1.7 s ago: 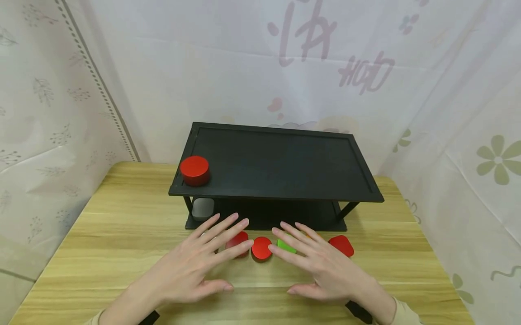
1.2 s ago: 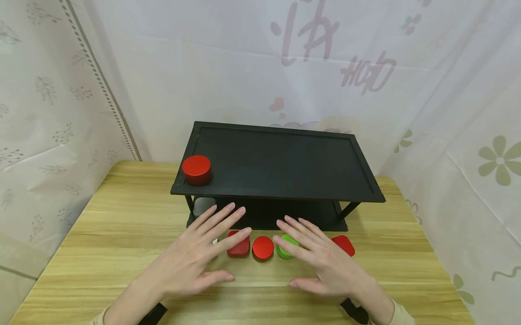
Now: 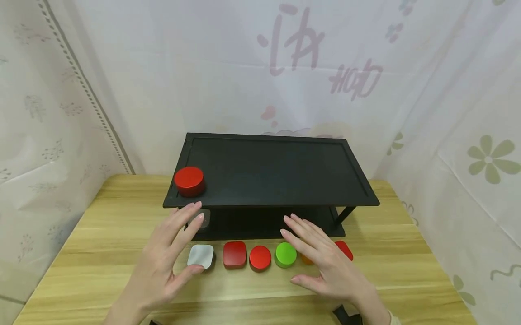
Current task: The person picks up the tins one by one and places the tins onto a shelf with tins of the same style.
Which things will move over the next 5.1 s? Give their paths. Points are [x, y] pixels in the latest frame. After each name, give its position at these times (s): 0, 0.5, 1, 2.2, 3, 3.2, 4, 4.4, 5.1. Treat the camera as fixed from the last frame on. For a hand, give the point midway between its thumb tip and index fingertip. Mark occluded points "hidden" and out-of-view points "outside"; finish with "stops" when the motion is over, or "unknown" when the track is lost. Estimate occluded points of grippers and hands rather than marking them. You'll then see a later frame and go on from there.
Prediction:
left hand: [196, 242] [180, 229] [167, 213] [159, 191] [165, 195] stops

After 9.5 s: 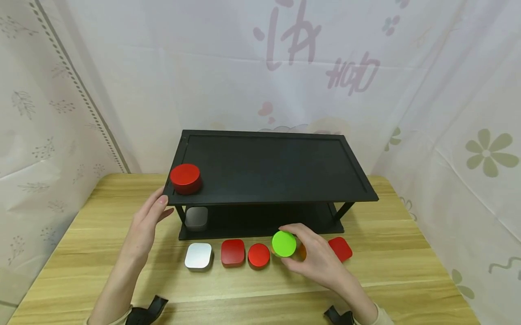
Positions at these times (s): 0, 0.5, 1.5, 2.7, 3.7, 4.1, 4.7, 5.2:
green round tin: [283, 245] [282, 243] [271, 224] [256, 200] [246, 182] [241, 178] [235, 176] [235, 177]
right hand: [275, 247] [273, 245] [262, 226] [246, 202] [236, 184] [231, 178] [227, 176] [226, 177]

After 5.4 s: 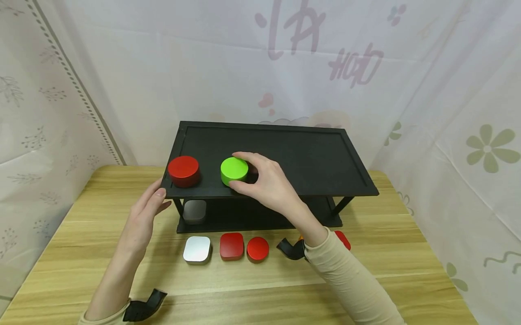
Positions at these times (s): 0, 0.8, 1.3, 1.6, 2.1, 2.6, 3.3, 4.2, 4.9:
right hand: [225, 171] [223, 170] [226, 170] [230, 173] [243, 182] [258, 192] [283, 209] [299, 219] [302, 226]

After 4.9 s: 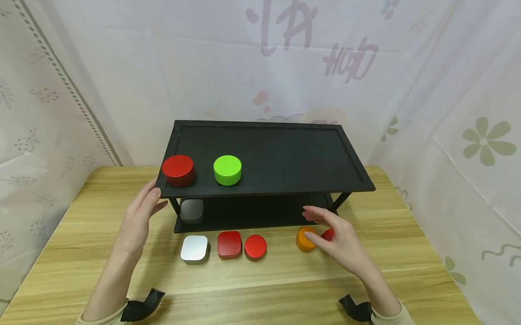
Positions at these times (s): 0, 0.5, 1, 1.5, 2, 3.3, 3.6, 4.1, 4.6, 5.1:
right hand: [298, 223] [297, 226] [297, 230] [298, 234] [299, 238] [301, 238] [301, 237] [301, 235] stops

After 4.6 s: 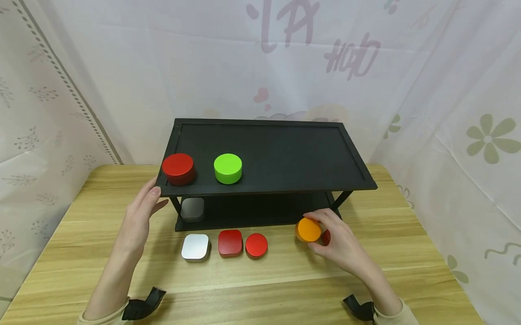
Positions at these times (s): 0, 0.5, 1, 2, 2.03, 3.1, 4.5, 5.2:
orange round tin: [309, 230] [308, 228] [307, 224] [302, 209] [302, 208] [289, 184] [280, 168] [278, 167]
right hand: [301, 232] [300, 231] [298, 227] [293, 211] [292, 210] [279, 186] [271, 168] [269, 167]

